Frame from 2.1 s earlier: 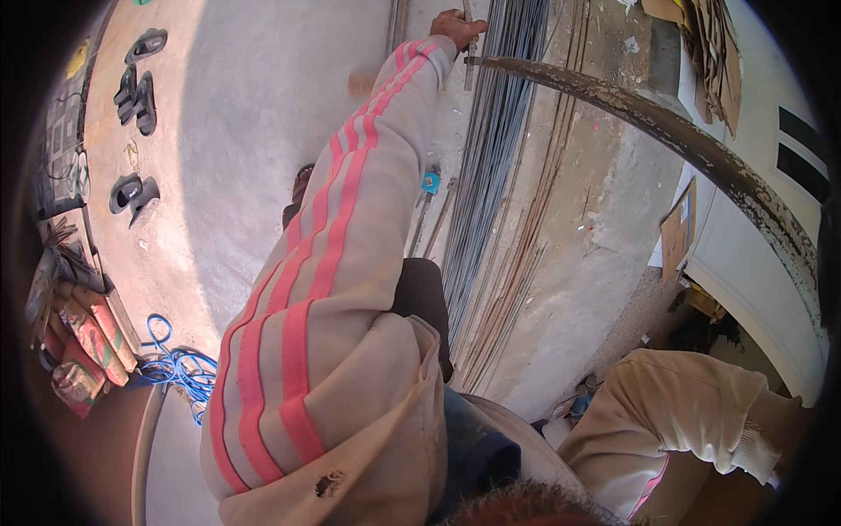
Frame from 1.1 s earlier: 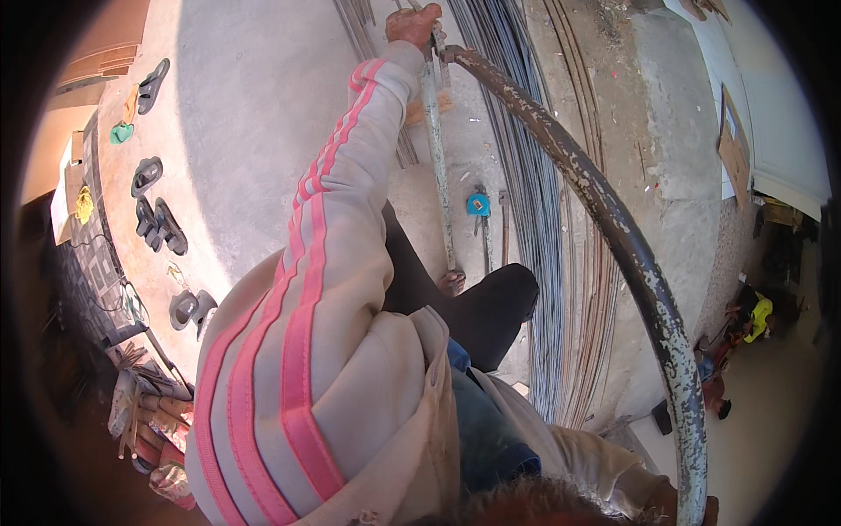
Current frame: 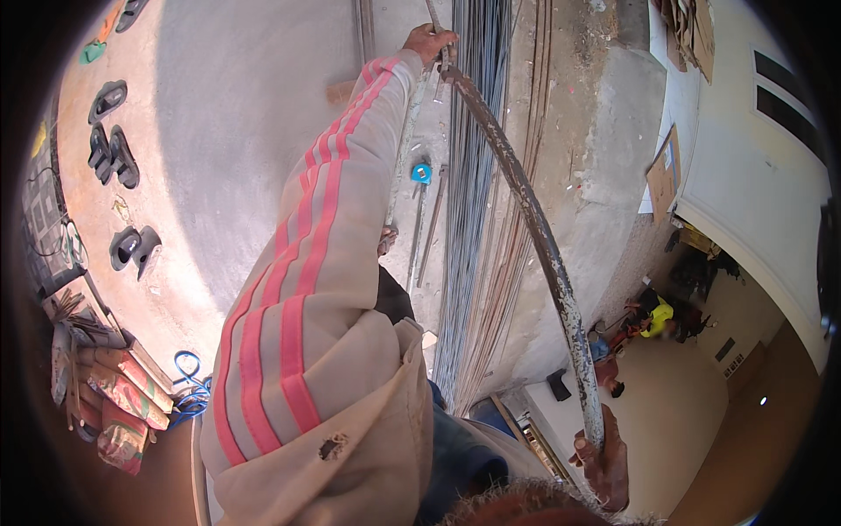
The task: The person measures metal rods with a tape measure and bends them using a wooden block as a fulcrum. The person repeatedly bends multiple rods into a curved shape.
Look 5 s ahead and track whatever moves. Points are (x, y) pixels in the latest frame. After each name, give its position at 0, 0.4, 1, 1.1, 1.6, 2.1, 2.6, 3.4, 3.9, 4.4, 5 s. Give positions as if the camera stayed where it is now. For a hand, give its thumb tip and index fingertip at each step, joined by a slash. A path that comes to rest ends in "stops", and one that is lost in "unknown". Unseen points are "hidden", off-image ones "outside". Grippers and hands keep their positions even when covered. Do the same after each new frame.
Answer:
dark chipped-paint rebar bending bar: (532, 217) (532, 210) (539, 209) (523, 211) (526, 208) (536, 214) (583, 205) (539, 205) (518, 192) (523, 198) (503, 188)
left hand: (454, 36)/(449, 37) (464, 39)/(458, 40) (461, 39)/(453, 40) (467, 39)/(457, 40) (451, 40)/(445, 40) (447, 34)/(444, 37) (455, 37)/(449, 41) (456, 38)/(449, 39) (453, 31)/(453, 32) (446, 31)/(457, 24) (466, 17)/(447, 19)
right hand: (589, 442)/(603, 411) (574, 434)/(587, 422) (577, 437)/(594, 418) (570, 443)/(584, 411) (587, 407)/(598, 379) (599, 426)/(609, 393) (671, 426)/(680, 382) (590, 418)/(597, 380) (562, 361)/(563, 318) (553, 356)/(555, 315) (509, 355)/(519, 319)

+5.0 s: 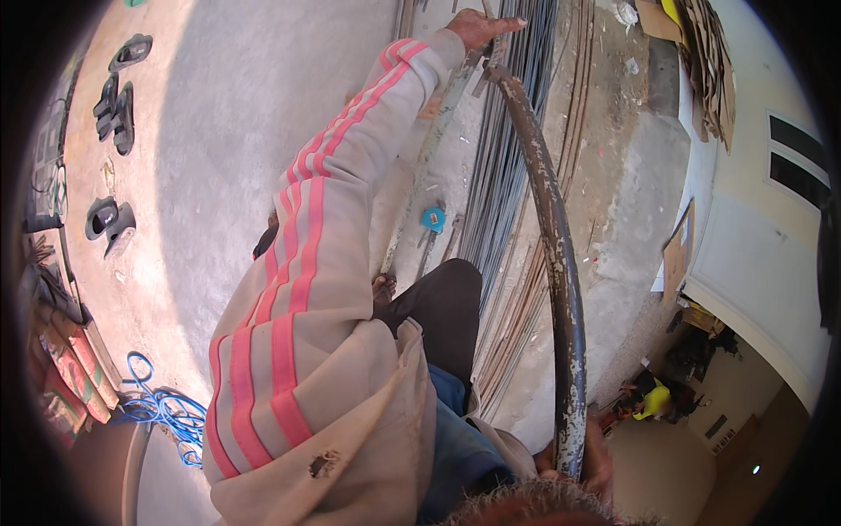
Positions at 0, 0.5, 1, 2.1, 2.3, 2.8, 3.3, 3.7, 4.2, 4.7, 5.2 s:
dark chipped-paint rebar bending bar: (555, 230) (521, 218) (476, 229) (364, 242) (349, 244) (316, 218) (313, 226) (339, 239) (490, 225) (480, 219) (466, 220)
pale green rebar bending bar: (424, 160) (437, 127) (421, 135) (394, 190) (395, 193) (377, 173) (372, 173) (351, 170) (359, 174) (370, 164) (359, 149)
short steel rebar rod: (488, 7) hidden hidden outside outside outside outside outside outside outside outside
left hand: (519, 29)/(495, 35) (524, 11)/(516, 17) outside/(504, 4) outside/(406, 24) outside/(399, 17) outside outside/(369, 8) outside/(330, 2) outside/(339, 2) outside outside/(370, 13)
right hand: (538, 465)/(552, 413) (480, 394)/(498, 352) (421, 370)/(444, 331) (343, 430)/(354, 440) (332, 428)/(344, 433) (321, 400)/(323, 400) (315, 423)/(320, 426) (345, 458)/(351, 463) (429, 337)/(434, 338) (442, 310)/(445, 311) (338, 187)/(361, 161)

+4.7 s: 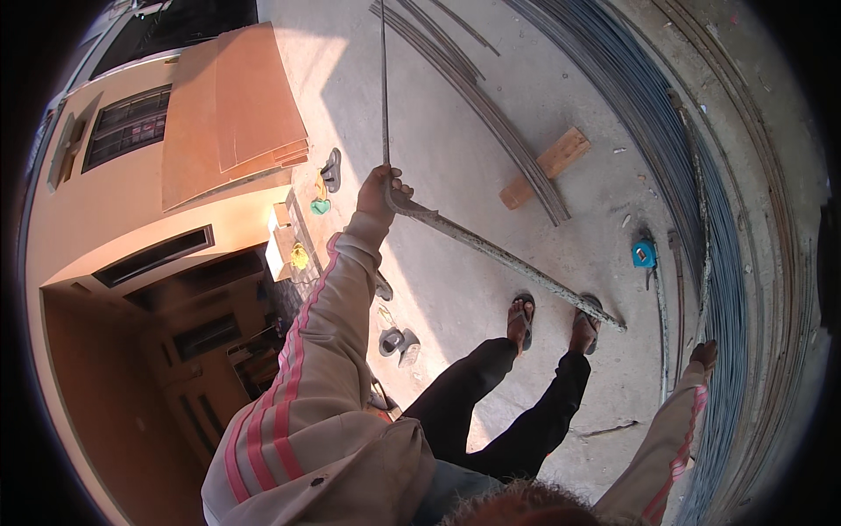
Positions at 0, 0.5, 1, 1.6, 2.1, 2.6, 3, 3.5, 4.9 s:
dark chipped-paint rebar bending bar: (702, 217) (657, 239) stops
pale green rebar bending bar: (513, 260) (498, 254) (504, 243) (619, 239) (613, 382) (605, 340) (601, 336) hidden (581, 216)
short steel rebar rod: (385, 112) (386, 135) (372, 141) (443, 123) (553, 142) (533, 153) stops
left hand: (387, 166)/(394, 172) (392, 167)/(406, 174) (383, 166)/(395, 178) (467, 152)/(480, 165) (573, 164)/(576, 172) (541, 203)/(536, 200) (550, 189)/(539, 192) (547, 191)/(533, 186) (565, 214)/(564, 213)
right hand: (702, 345)/(707, 344) (520, 280)/(531, 247) (542, 266)/(552, 263) (632, 245)/(633, 236) (613, 396)/(619, 395) (596, 354)/(602, 360) (589, 346)/(596, 351) unknown

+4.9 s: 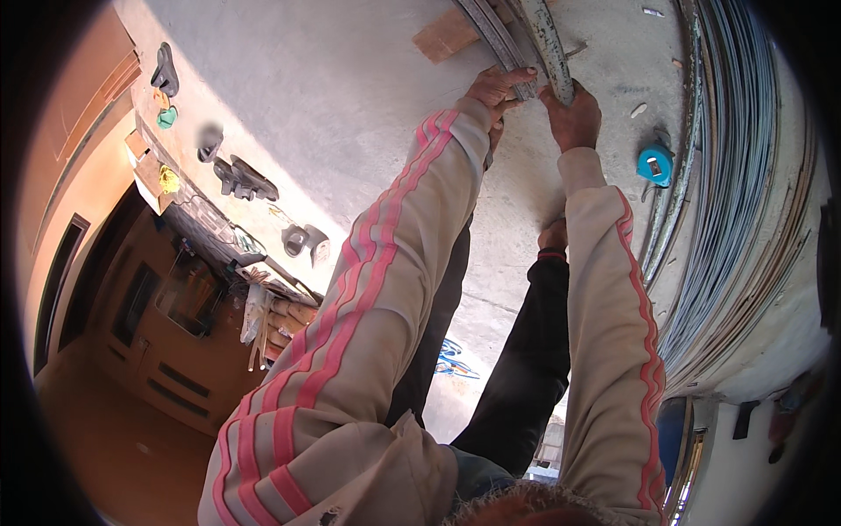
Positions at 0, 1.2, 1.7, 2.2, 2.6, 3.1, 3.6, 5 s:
pale green rebar bending bar: (561, 82) (577, 116) (588, 350) (553, 237) (532, 232) (520, 214) (518, 182) (534, 182)
short steel rebar rod: (484, 24) outside hidden hidden hidden hidden hidden hidden
left hand: (533, 74)/(525, 68) outside unknown
right hand: (542, 90)/(556, 83) (527, 150)/(541, 140) (538, 382)/(551, 379) (498, 278)/(531, 264) (475, 270)/(504, 259) (476, 251)/(501, 248) (480, 223)/(501, 205) (499, 208)/(523, 211)

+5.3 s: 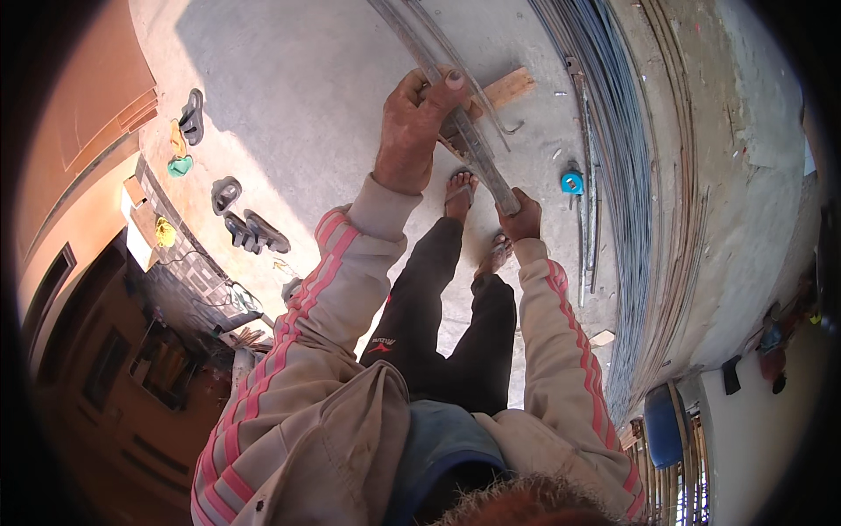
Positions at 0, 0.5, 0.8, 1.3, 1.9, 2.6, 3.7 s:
short steel rebar rod: (405, 33) (438, 53) (438, 47) (435, 52) (439, 45) (436, 48) (466, 63)
left hand: (451, 77)/(460, 82) (465, 84)/(463, 80) (436, 73)/(441, 74) (424, 88)/(427, 85) (406, 73)/(420, 77) (406, 69)/(420, 76) (448, 70)/(456, 86)
right hand: (497, 202)/(507, 202) (491, 194)/(501, 192) (505, 214)/(514, 208) (511, 223)/(515, 221) (572, 250)/(581, 246) (581, 236)/(593, 236) (585, 222)/(594, 214)

